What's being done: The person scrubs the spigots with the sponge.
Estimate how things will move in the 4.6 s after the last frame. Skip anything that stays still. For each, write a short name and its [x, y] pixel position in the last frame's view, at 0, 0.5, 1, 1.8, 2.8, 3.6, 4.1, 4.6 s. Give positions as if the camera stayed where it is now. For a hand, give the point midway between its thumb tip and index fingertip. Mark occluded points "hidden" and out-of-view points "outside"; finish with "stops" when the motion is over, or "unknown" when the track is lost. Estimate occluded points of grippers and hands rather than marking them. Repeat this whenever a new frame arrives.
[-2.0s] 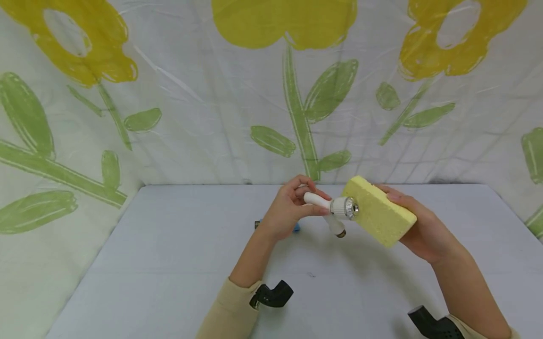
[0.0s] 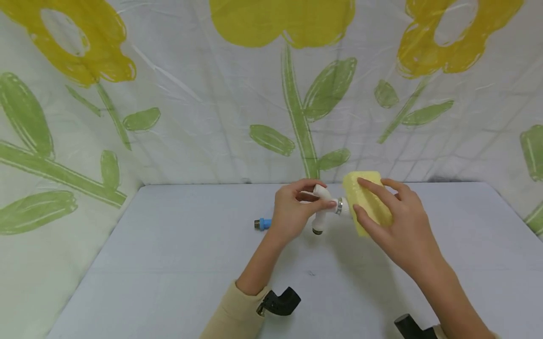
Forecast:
yellow sponge: [367, 202] [358, 194] [362, 194] [356, 196] [369, 195] [380, 193] [387, 191] [391, 193]
left hand: [328, 196] [318, 188] [315, 186] [314, 185] [321, 190] [317, 189] [326, 199] [330, 200]
right hand: [354, 198] [345, 199] [364, 185] [355, 197] [364, 189] [376, 186] [382, 184] [386, 185]

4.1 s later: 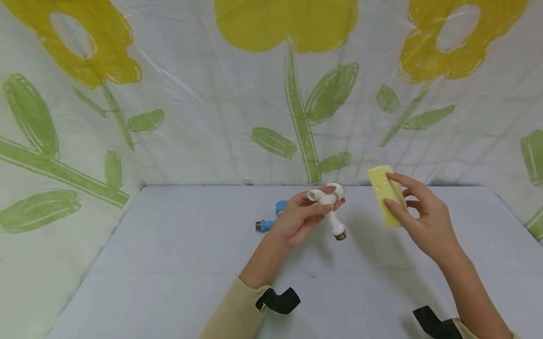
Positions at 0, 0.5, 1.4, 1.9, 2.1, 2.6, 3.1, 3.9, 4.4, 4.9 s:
white spigot: hidden [341, 211] [348, 217] [348, 219] [349, 221] [341, 230] stops
blue spigot: [272, 223] [272, 223] [272, 223] [272, 223] [272, 223] [272, 223] [272, 223] [272, 223] [272, 223] [285, 224]
yellow sponge: [388, 195] [392, 196] [399, 198] [402, 199] [403, 199] [400, 199] [380, 199] [352, 197] [339, 197] [340, 200]
left hand: [328, 201] [331, 203] [340, 210] [344, 213] [345, 214] [335, 209] [310, 204] [276, 207] [273, 224] [271, 225]
right hand: [384, 188] [387, 188] [395, 191] [400, 192] [400, 192] [398, 192] [377, 192] [346, 190] [333, 191] [334, 194]

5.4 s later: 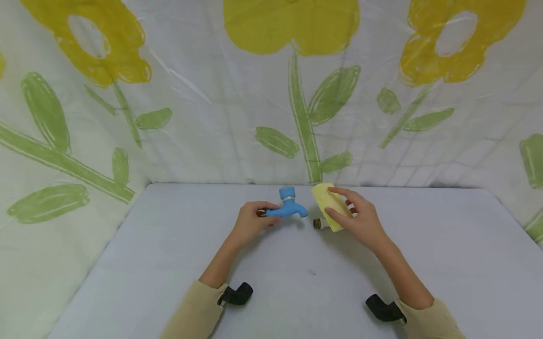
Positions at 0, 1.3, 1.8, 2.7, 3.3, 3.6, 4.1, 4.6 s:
blue spigot: [289, 207] [298, 206] [303, 207] [309, 209] [301, 208] [295, 207] stops
yellow sponge: [331, 206] [318, 207] [321, 205] [328, 200] [320, 205] [318, 209] stops
left hand: [278, 215] [287, 210] [289, 209] [296, 216] [290, 210] stops
right hand: [325, 200] [310, 213] [312, 211] [318, 204] [311, 212] [309, 218] [306, 216] [304, 215]

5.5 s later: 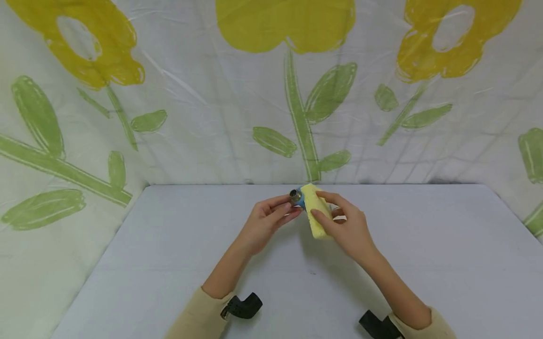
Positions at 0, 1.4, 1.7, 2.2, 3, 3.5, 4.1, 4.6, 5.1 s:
blue spigot: [300, 200] [302, 212] [298, 211] [294, 210] stops
yellow sponge: [316, 211] [321, 206] [320, 207] [321, 205] [331, 199] [331, 199] [324, 205] stops
left hand: [290, 202] [298, 208] [297, 209] [297, 210] [300, 215] [300, 215] [299, 213] stops
right hand: [310, 203] [321, 193] [320, 194] [321, 192] [330, 185] [332, 186] [318, 198] stops

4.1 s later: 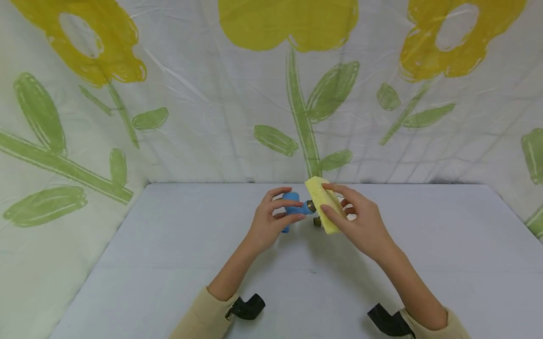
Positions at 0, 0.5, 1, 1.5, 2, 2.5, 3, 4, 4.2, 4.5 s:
yellow sponge: [325, 204] [330, 205] [328, 205] [330, 204] [329, 204] [332, 199] [333, 198] [337, 194] [330, 196] [323, 200]
left hand: [300, 212] [299, 212] [298, 208] [290, 202] [286, 199] [285, 198] [289, 201] [283, 188] stops
right hand: [319, 197] [322, 198] [322, 198] [324, 196] [322, 198] [323, 201] [323, 201] [326, 196] [319, 200] [311, 208]

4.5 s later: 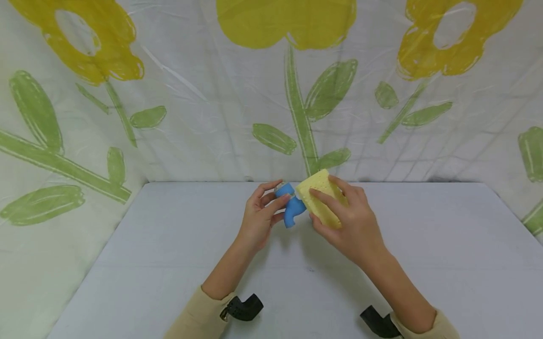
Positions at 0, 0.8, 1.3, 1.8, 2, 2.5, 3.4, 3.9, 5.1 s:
blue spigot: [294, 206] [287, 198] [285, 194] [287, 197] [289, 200] [293, 207] [293, 195] [289, 194] [294, 211]
yellow sponge: [322, 199] [308, 209] [305, 210] [309, 208] [312, 207] [316, 203] [315, 207] [315, 207] [317, 200]
right hand: [309, 206] [299, 219] [298, 220] [300, 217] [302, 215] [307, 212] [308, 214] [305, 215] [308, 210]

